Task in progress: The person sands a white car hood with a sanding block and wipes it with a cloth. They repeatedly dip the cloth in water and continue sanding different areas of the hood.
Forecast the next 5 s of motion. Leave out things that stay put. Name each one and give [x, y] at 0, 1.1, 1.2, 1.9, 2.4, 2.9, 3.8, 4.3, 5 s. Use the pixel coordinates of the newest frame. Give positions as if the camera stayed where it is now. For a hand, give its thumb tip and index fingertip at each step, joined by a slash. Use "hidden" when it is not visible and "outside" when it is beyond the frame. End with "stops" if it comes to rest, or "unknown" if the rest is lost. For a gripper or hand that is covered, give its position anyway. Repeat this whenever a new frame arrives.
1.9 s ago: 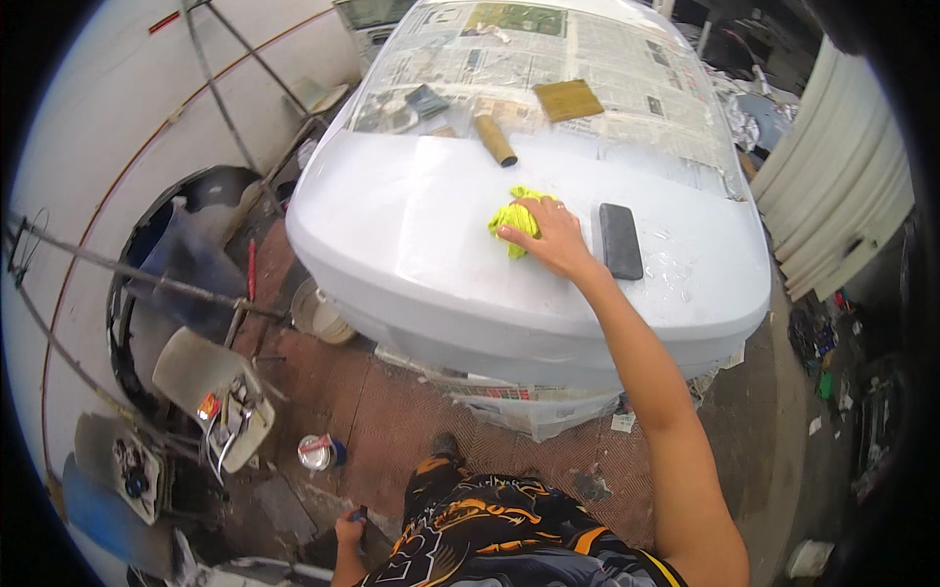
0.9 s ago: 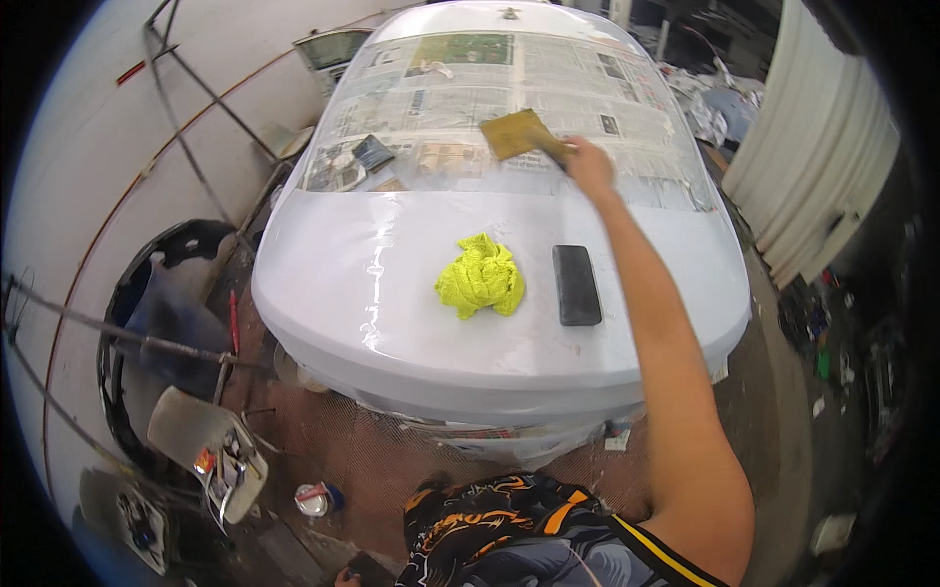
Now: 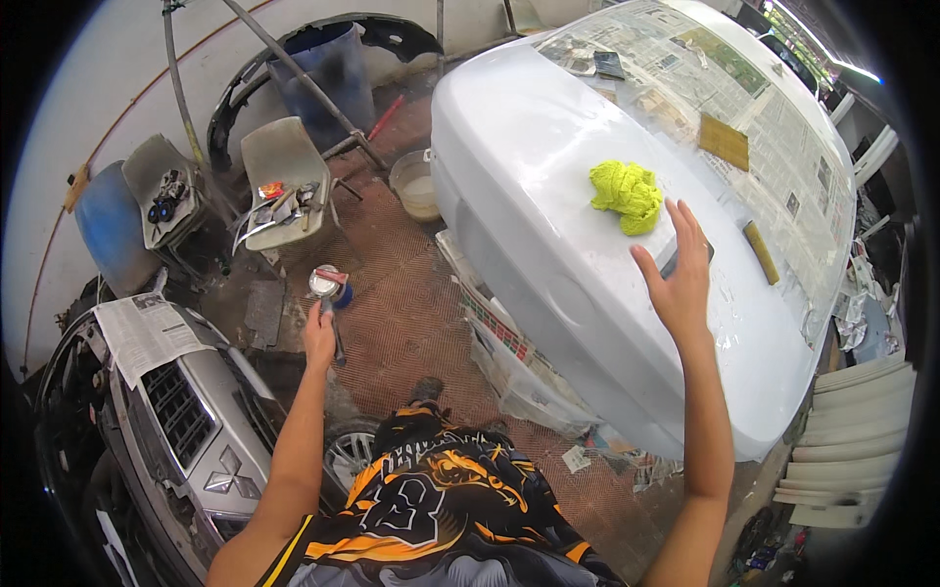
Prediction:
yellow-green cloth: [626, 195] [594, 196] [609, 208] [664, 208] [663, 197] [662, 185] [659, 185] [661, 189] [638, 168]
blue sanding block: [329, 320] [473, 155] [478, 152] [549, 226] [465, 135] [427, 99] [438, 106] [505, 165] [465, 155]
left hand: [324, 313]/[316, 302] [470, 154]/[455, 137] [480, 152]/[462, 131] [530, 215]/[535, 190] [473, 151]/[473, 128] [435, 108]/[436, 94] [440, 110]/[435, 97] [512, 184]/[518, 158] [488, 177]/[484, 150]
right hand: [640, 246]/[671, 201] [571, 200]/[591, 179] [599, 212]/[618, 192] [652, 214]/[679, 202] [647, 203]/[678, 195] [647, 190]/[679, 186] [646, 191]/[676, 185] [649, 196]/[680, 191] [630, 182]/[660, 174]

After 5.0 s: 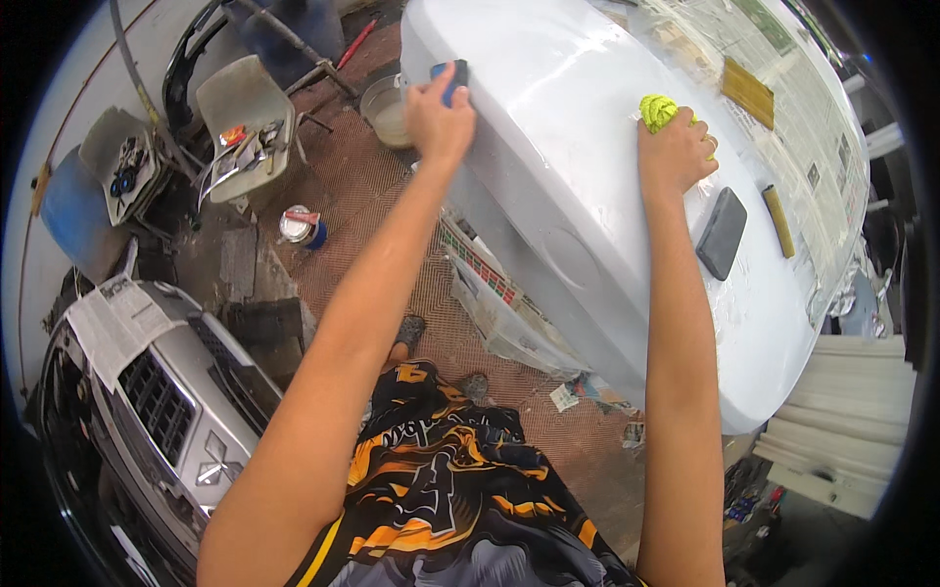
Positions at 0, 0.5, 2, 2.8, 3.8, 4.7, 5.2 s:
yellow-green cloth: [658, 112] [659, 113] [655, 105] [666, 121] [690, 156] stops
blue sanding block: [449, 82] [532, 143] [474, 90] [433, 47] [453, 48] [487, 122] [487, 114]
left hand: [477, 108]/[474, 76] [555, 165]/[536, 129] [483, 90]/[469, 72] [450, 64]/[450, 41] [450, 55]/[451, 33] [489, 140]/[498, 109] [476, 104]/[483, 72]
right hand: [647, 126]/[683, 123] [648, 125]/[682, 119] [645, 123]/[680, 114] [654, 130]/[688, 120] [674, 153]/[706, 145] stops

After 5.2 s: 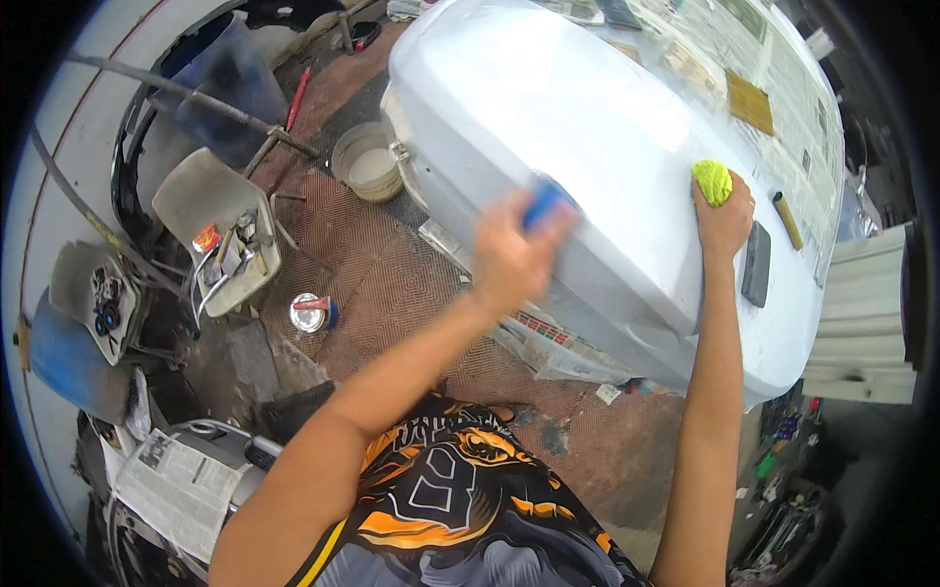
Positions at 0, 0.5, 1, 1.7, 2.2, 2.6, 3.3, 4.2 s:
yellow-green cloth: [712, 182] [704, 170] [703, 164] [708, 176] [704, 169] [707, 171] [708, 176] [713, 181]
blue sanding block: [545, 208] [420, 128] [419, 130] [467, 146] [387, 85] [410, 106] [569, 234] [490, 155]
left hand: [526, 196]/[528, 159] [430, 136]/[419, 107] [445, 149]/[437, 115] [482, 177]/[491, 139] [404, 98]/[397, 76] [433, 128]/[427, 99] [570, 254]/[587, 218] [501, 186]/[510, 149]

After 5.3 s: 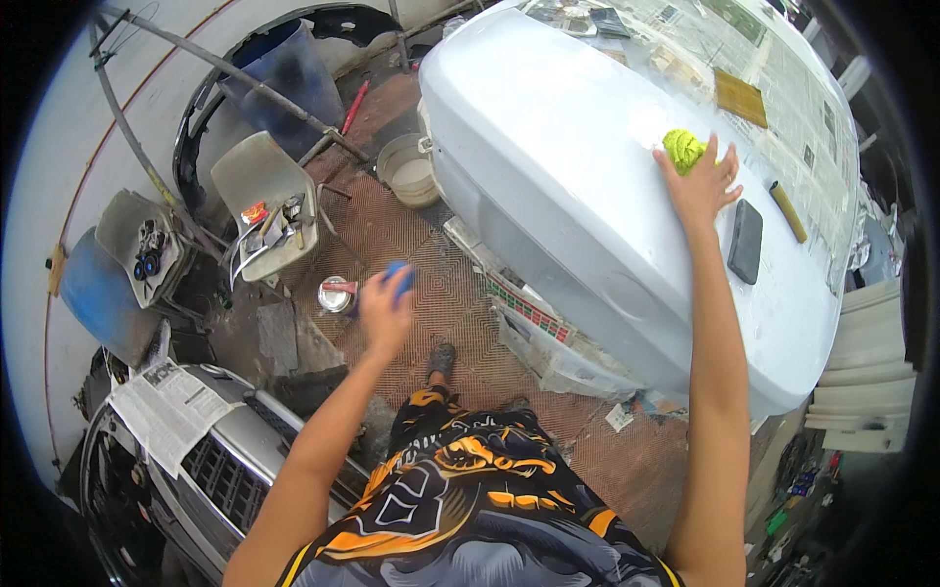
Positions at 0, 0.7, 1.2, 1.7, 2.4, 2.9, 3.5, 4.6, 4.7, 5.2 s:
yellow-green cloth: [683, 150] [703, 172] stops
blue sanding block: [397, 280] [302, 382] [275, 375] [270, 350] [411, 52] [414, 102] [481, 88] [545, 84] [551, 90] [505, 76]
left hand: [408, 294]/[406, 269] [308, 388]/[300, 370] [283, 377]/[273, 362] [278, 350]/[271, 336] [408, 57]/[420, 38] [384, 104]/[417, 77] [476, 56]/[506, 34] [505, 52]/[524, 37] [503, 48]/[522, 32] [505, 47]/[523, 28]
right hand: [665, 157]/[712, 139] [477, 193]/[517, 149] [420, 126]/[453, 88] [396, 114]/[437, 83] [459, 154]/[501, 146] [404, 107]/[424, 115] [468, 93]/[496, 88] [533, 91]/[545, 79] [542, 98]/[556, 86] [489, 81]/[496, 68]

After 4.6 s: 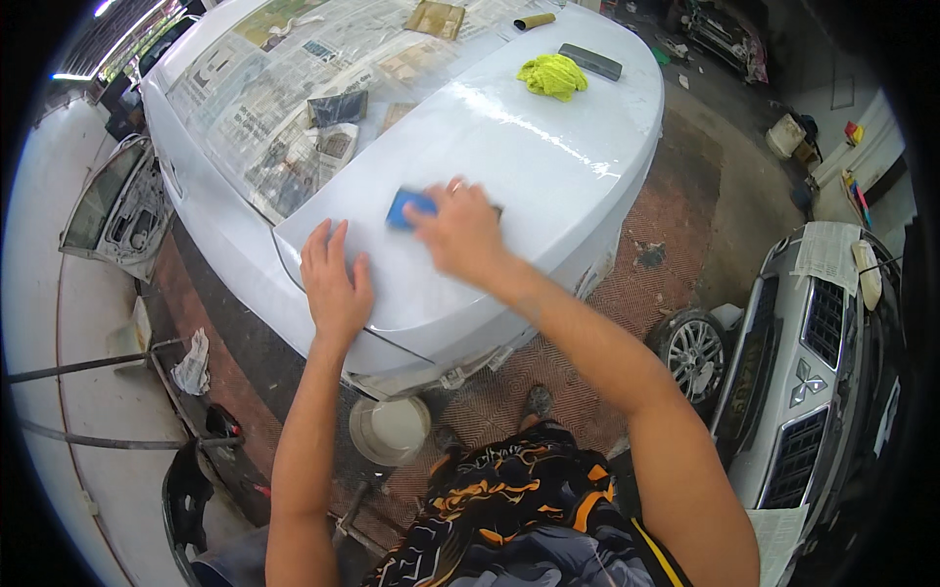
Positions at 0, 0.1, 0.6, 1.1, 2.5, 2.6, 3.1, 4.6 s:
blue sanding block: [423, 210] [442, 201] [423, 254] [485, 255] [445, 271] [560, 192] [553, 188] [642, 116]
left hand: [358, 258]/[343, 224] [350, 260]/[334, 224] [357, 253]/[336, 218] [489, 291]/[488, 226] [447, 291]/[477, 274] [551, 218]/[575, 203] [542, 213]/[570, 197] [649, 129]/[648, 117]
right hand: [431, 228]/[415, 209] [452, 215]/[437, 194] [424, 278]/[406, 265] [636, 271]/[637, 248] [565, 561]/[571, 555] [550, 563]/[556, 560] [655, 419]/[654, 417] [636, 448]/[636, 449]

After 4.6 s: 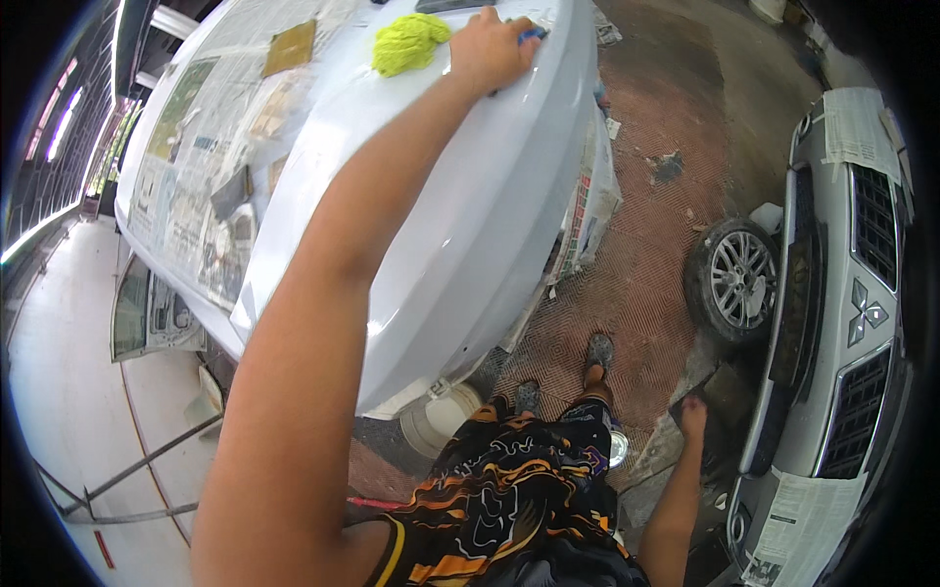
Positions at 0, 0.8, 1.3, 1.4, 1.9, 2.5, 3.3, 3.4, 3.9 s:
blue sanding block: [521, 37] [507, 21] [366, 283] [428, 186] [436, 170] [461, 64] [480, 46] [485, 61] [423, 201]
left hand: [536, 48]/[533, 33] [521, 26]/[515, 14] [376, 312]/[388, 283] [431, 215]/[450, 182] [442, 196]/[454, 165] [485, 63]/[494, 51] [506, 48]/[509, 35] [511, 56]/[515, 42] [428, 233]/[452, 208]
right hand: [687, 400]/[688, 399] [667, 452]/[668, 454] [635, 450]/[635, 452] [614, 478]/[616, 479] [687, 386]/[684, 389] [693, 399]/[690, 399] [670, 444]/[668, 445] [708, 394]/[703, 389] [657, 462]/[657, 464]

